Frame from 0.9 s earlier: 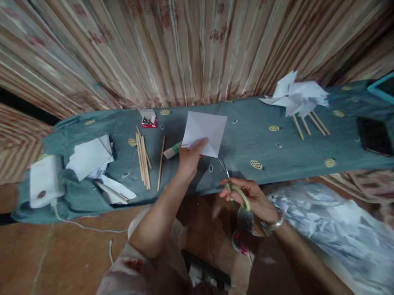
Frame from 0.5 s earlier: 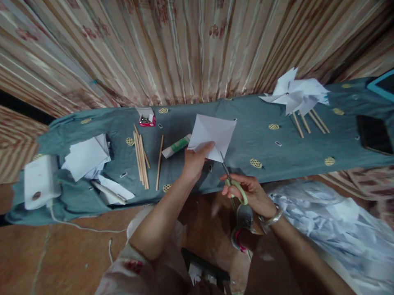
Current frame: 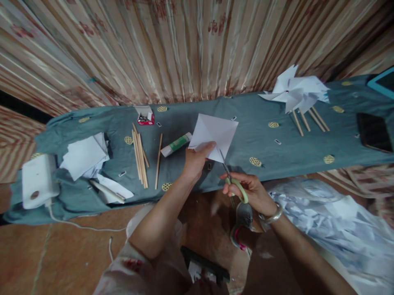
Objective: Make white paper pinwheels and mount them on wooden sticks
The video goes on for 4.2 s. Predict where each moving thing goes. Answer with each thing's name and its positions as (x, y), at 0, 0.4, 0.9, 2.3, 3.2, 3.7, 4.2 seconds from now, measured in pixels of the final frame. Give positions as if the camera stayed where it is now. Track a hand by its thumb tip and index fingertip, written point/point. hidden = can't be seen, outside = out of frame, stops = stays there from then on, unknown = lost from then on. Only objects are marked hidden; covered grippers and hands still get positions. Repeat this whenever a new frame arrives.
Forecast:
white paper square: (214, 138) (214, 138) (215, 139) (219, 142) (219, 142) (212, 138) (221, 148)
green-handled scissors: (230, 177) (230, 177) (230, 176) (231, 174) (230, 174) (229, 180) (263, 156)
left hand: (216, 143)/(212, 140) (216, 144)/(212, 141) (217, 145)/(214, 141) (221, 151)/(217, 148) (221, 152)/(217, 149) (215, 144)/(211, 140) (220, 152)/(217, 146)
right hand: (227, 188)/(220, 181) (226, 189)/(219, 181) (225, 188)/(219, 179) (225, 187)/(220, 178) (224, 185)/(221, 178) (223, 192)/(218, 183) (262, 163)/(251, 157)

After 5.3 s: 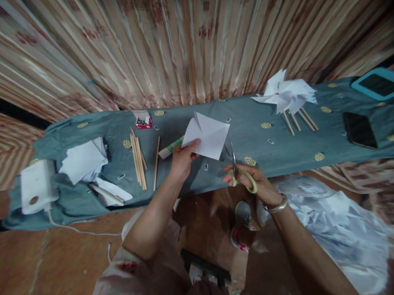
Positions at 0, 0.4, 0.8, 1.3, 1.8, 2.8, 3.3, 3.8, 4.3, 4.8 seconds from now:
white paper square: (206, 135) (209, 136) (211, 137) (211, 137) (209, 138) (215, 142) (214, 141) (208, 137) (214, 143) (224, 158)
green-handled scissors: (236, 170) (230, 173) (229, 173) (229, 174) (229, 174) (228, 172) (228, 171) (227, 177) (262, 152) (252, 150)
left hand: (202, 141)/(197, 140) (205, 142)/(199, 140) (206, 143)/(202, 143) (207, 143)/(203, 143) (206, 143)/(201, 142) (210, 146)/(207, 146) (210, 146)/(207, 146) (205, 142)/(200, 140) (209, 146)/(204, 144) (219, 154)/(218, 154)
right hand: (236, 175)/(225, 171) (228, 186)/(219, 180) (226, 186)/(219, 181) (226, 187)/(219, 180) (225, 187)/(220, 180) (224, 185)/(220, 178) (223, 184)/(220, 177) (221, 190)/(218, 184) (250, 164)/(248, 155) (238, 161)/(242, 153)

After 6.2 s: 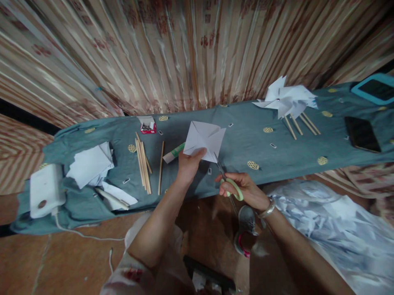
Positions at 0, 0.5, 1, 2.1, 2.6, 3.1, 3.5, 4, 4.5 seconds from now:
white paper square: (204, 141) (204, 142) (205, 143) (207, 145) (209, 146) (211, 147) stops
left hand: (206, 150)/(202, 147) (207, 150)/(202, 147) (208, 151)/(202, 148) (210, 152)/(205, 149) (211, 154)/(207, 150) stops

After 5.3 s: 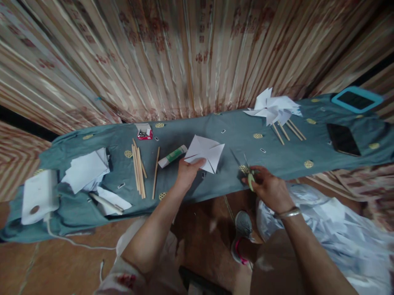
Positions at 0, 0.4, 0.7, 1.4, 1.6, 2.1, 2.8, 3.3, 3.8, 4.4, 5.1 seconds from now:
white paper square: (204, 153) (212, 164) (210, 165) stops
green-handled scissors: (247, 171) (245, 159) (237, 154) (230, 151) (232, 154) stops
green and white glue stick: (174, 155) (174, 155) (174, 155) (175, 154) (190, 152) (221, 149) (240, 149) (228, 149) (218, 152) (213, 153) (213, 153)
white glue stick cap: (162, 163) (162, 163) (162, 163) (165, 162) (175, 164) (184, 167) (179, 162) (176, 159) stops
left hand: (206, 160)/(202, 156) (213, 168)/(210, 159) (203, 168)/(196, 151) (171, 163)/(172, 157) (186, 162)/(188, 159) (194, 166)/(194, 166) (181, 166)/(186, 149) (214, 183)/(215, 171) stops
right hand: (245, 178)/(250, 169) (246, 165)/(252, 159) (238, 162)/(244, 155) (226, 154)/(229, 146) (196, 164)/(197, 162) (210, 149)/(213, 153) (231, 150)/(234, 152) (216, 156)/(219, 158) (208, 158)/(216, 160) stops

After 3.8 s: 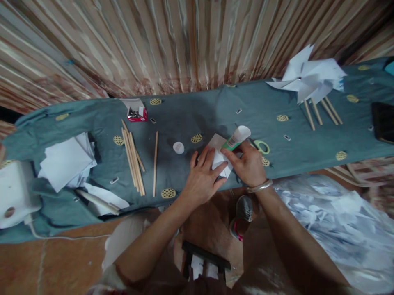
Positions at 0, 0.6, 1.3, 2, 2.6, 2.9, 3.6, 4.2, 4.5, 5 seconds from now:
green and white glue stick: (235, 140) (229, 142) (229, 142) (226, 144) (230, 147) (233, 147) (238, 149) (240, 145) (237, 142) (233, 142)
right hand: (221, 149)/(229, 150) (218, 152)/(226, 152) (218, 151)/(226, 152) (216, 154)/(224, 155) (219, 157)/(226, 155) (221, 157)/(227, 157) (224, 159)/(229, 154) (225, 155)/(230, 153) (223, 153)/(229, 153) (220, 152)/(226, 153)

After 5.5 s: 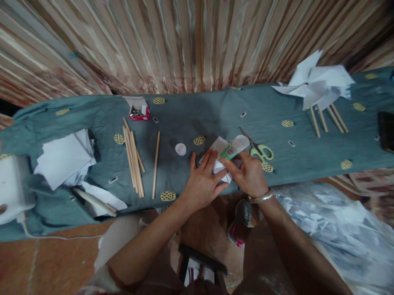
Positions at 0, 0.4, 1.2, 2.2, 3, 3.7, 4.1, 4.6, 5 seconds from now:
green and white glue stick: (234, 148) (238, 151) (241, 146) (272, 141) (252, 154) (241, 161) (228, 163) (185, 145) (186, 148)
white glue stick cap: (180, 149) (180, 149) (180, 149) (180, 149) (205, 160) (212, 165) (206, 169) (169, 155) (170, 158)
left hand: (226, 185)/(228, 169) (226, 185)/(229, 169) (226, 185)/(229, 170) (227, 185)/(231, 171) (208, 164)/(205, 152) (216, 171)/(210, 156) (212, 175)/(208, 161) (180, 152)/(178, 144) (219, 182)/(223, 172)
right hand: (222, 159)/(227, 158) (225, 162)/(230, 161) (228, 157)/(233, 157) (259, 143)/(259, 146) (258, 151)/(252, 153) (250, 160)/(242, 159) (230, 164)/(224, 164) (243, 165)/(238, 159) (240, 176)/(229, 167)

